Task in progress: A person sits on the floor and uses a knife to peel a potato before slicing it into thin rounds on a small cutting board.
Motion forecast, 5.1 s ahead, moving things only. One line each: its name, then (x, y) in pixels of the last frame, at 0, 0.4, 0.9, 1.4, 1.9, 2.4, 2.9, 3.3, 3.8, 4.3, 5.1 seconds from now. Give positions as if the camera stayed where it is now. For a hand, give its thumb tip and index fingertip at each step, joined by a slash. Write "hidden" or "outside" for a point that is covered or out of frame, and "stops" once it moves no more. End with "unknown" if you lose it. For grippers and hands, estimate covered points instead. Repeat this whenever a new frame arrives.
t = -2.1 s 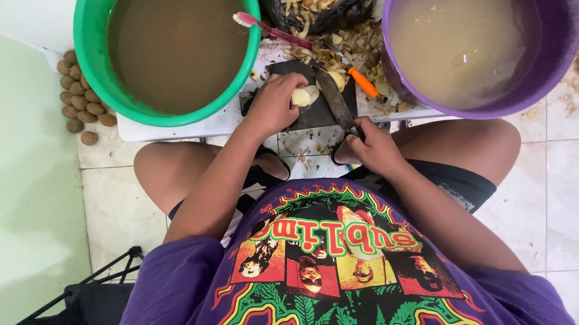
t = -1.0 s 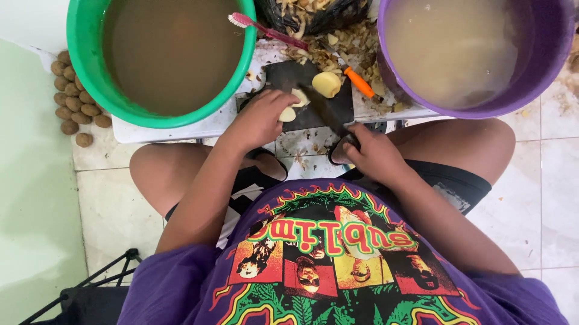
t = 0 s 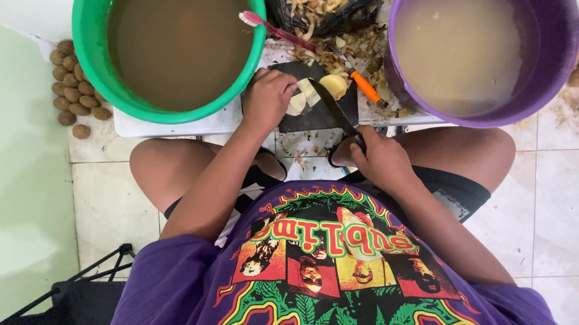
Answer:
large dark kitchen knife: (337, 111) (334, 117) (337, 131) (339, 135) (344, 138) (356, 141) (371, 138) (365, 136) (363, 130) (355, 133) (324, 127)
left hand: (294, 87)/(295, 85) (299, 115)/(292, 102) (308, 125)/(304, 116) (309, 122)/(301, 118) (309, 120)/(314, 110) (309, 120)/(314, 109) (309, 126)/(308, 106) (313, 117)/(307, 110) (308, 113)/(307, 107) (304, 109)/(303, 100) (294, 112)/(288, 106)
right hand: (356, 147)/(361, 131) (353, 153)/(359, 138) (359, 161)/(363, 148) (365, 164)/(369, 150) (364, 161)/(373, 161) (383, 166)/(394, 169) (398, 168)/(412, 167) (389, 166)/(393, 155) (388, 163)/(393, 153) (379, 168)/(383, 156) (345, 156)/(350, 140)

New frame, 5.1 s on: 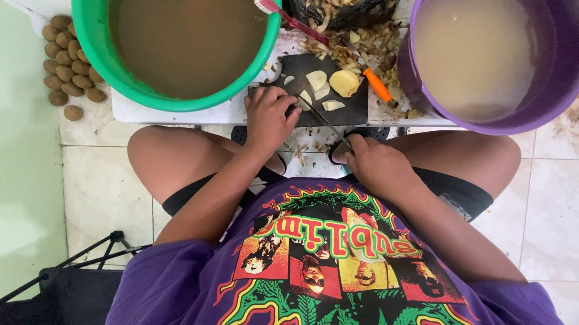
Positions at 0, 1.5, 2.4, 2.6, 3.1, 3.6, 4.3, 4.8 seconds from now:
large dark kitchen knife: (329, 125) (355, 136) (357, 136) (345, 141) (338, 136) (325, 130) (341, 143) (370, 137)
left hand: (299, 109)/(293, 103) (307, 113)/(309, 104) (306, 85)/(308, 79) (295, 103)/(298, 99) (294, 113)/(293, 113) (292, 113)/(292, 113) (291, 113)/(291, 116) (299, 110)/(299, 104)
right hand: (350, 156)/(355, 140) (382, 171)/(379, 161) (377, 173)/(377, 161) (368, 173)/(370, 162) (357, 166)/(363, 152) (347, 158)/(352, 145) (370, 173)/(377, 165) (395, 171)/(399, 159)

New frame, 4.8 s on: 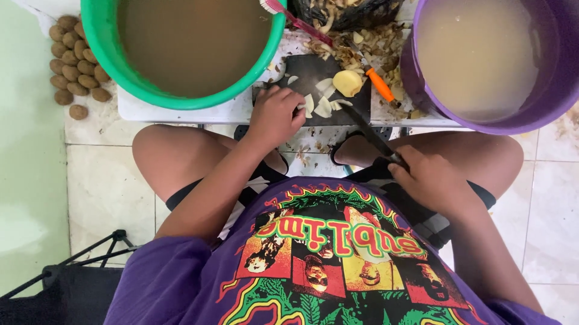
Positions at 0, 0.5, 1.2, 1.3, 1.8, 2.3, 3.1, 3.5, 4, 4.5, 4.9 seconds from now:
large dark kitchen knife: (372, 135) (372, 129) (366, 137) (359, 140) (340, 139) (334, 131) (349, 146) (386, 134) (357, 126) (342, 123) (340, 124)
left hand: (302, 108)/(302, 102) (321, 92)/(321, 69) (317, 86)/(314, 85) (311, 84)/(307, 85) (290, 107)/(291, 110) (302, 116)/(298, 113) (300, 116)/(299, 112) (296, 113)/(301, 104) (307, 106)/(319, 87) (308, 110)/(325, 88) (307, 114)/(331, 76)
right hand: (397, 170)/(401, 158) (399, 171)/(402, 164) (391, 174)/(396, 168) (385, 176)/(390, 169) (357, 165)/(363, 152) (350, 160)/(357, 145) (373, 177)/(384, 174) (412, 167)/(416, 163) (380, 147)/(374, 144) (358, 145)/(353, 143) (358, 146)/(352, 147)

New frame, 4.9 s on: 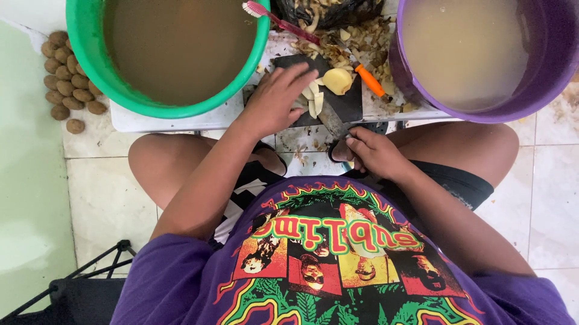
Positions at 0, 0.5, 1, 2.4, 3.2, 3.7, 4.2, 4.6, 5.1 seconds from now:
large dark kitchen knife: (332, 120) (405, 88) (454, 75) (349, 125) (339, 119) (338, 126) (342, 119) (357, 106) (362, 103)
bunch of pale potato slices: (313, 97) (402, 35) (430, 59) hidden hidden hidden hidden hidden hidden
left hand: (298, 112)/(318, 72) (297, 120)/(305, 96) (288, 112)/(298, 105) (333, 98)/(336, 84) (391, 250)/(357, 233) (325, 151)/(317, 167) (341, 132)/(316, 134) (307, 89)/(306, 81) (305, 89)/(303, 88)
right hand: (352, 141)/(345, 143) (421, 129)/(405, 116) (451, 128)/(469, 108) (366, 163)/(371, 142) (356, 157)/(359, 139) (354, 161)/(357, 144) (362, 159)/(367, 139) (367, 151)/(375, 133) (370, 148)/(379, 130)

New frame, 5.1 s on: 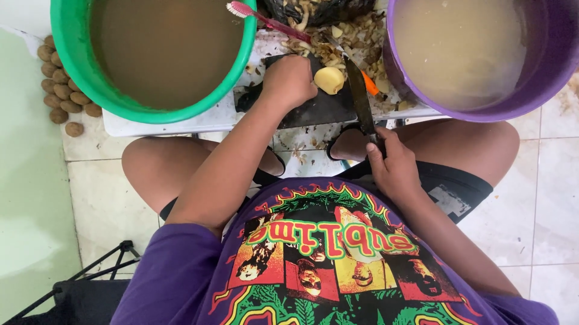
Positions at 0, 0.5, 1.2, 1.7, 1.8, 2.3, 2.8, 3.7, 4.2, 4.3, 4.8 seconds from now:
large dark kitchen knife: (362, 102) (360, 103) (358, 105) (358, 106) (356, 106) (355, 107) (358, 103) (336, 120) (336, 126) (336, 126) (358, 99)
peeled yellow potato half: (329, 80) (329, 80) (329, 80) (329, 80) (329, 80) (329, 80) (329, 80) (320, 90) (328, 100) (329, 101) (339, 122)
left hand: (304, 88)/(302, 87) (305, 90)/(308, 75) (308, 89)/(310, 85) (286, 78)/(292, 76) (302, 87)/(309, 88) (312, 82)/(324, 60) (289, 101)/(293, 74) (328, 108)/(319, 71) (343, 117)/(332, 88) (344, 118)/(332, 89) (346, 135)/(341, 110)
right hand: (371, 149)/(379, 130) (370, 149)/(378, 130) (368, 149)/(376, 130) (368, 150)/(376, 131) (367, 149)/(374, 130) (365, 151)/(372, 131) (367, 144)/(373, 127) (359, 151)/(364, 136) (357, 154)/(362, 140) (357, 154)/(362, 140) (367, 137)/(378, 124)

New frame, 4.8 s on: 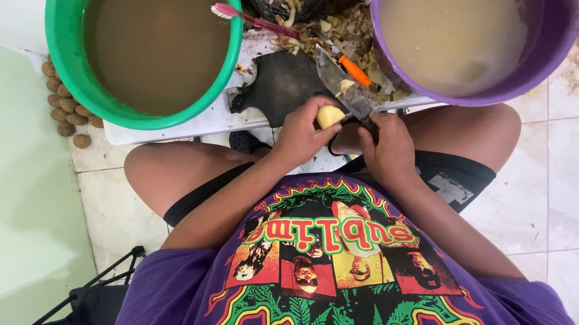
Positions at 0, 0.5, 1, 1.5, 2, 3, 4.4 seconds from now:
large dark kitchen knife: (348, 92) (353, 89) (331, 110) (329, 110) (341, 100) (345, 98) (320, 106)
peeled yellow potato half: (329, 116) (318, 88) (267, 81) (262, 89) (261, 90) (278, 104) (303, 88)
left hand: (338, 130)/(331, 104) (313, 101)/(304, 34) (279, 91)/(268, 67) (265, 95)/(265, 76) (264, 95)/(263, 76) (290, 113)/(279, 93) (300, 101)/(297, 91)
right hand: (361, 130)/(371, 116) (367, 130)/(378, 113) (354, 139)/(356, 126) (357, 134)/(355, 126) (365, 129)/(368, 123) (363, 136)/(371, 116) (340, 147)/(350, 137)

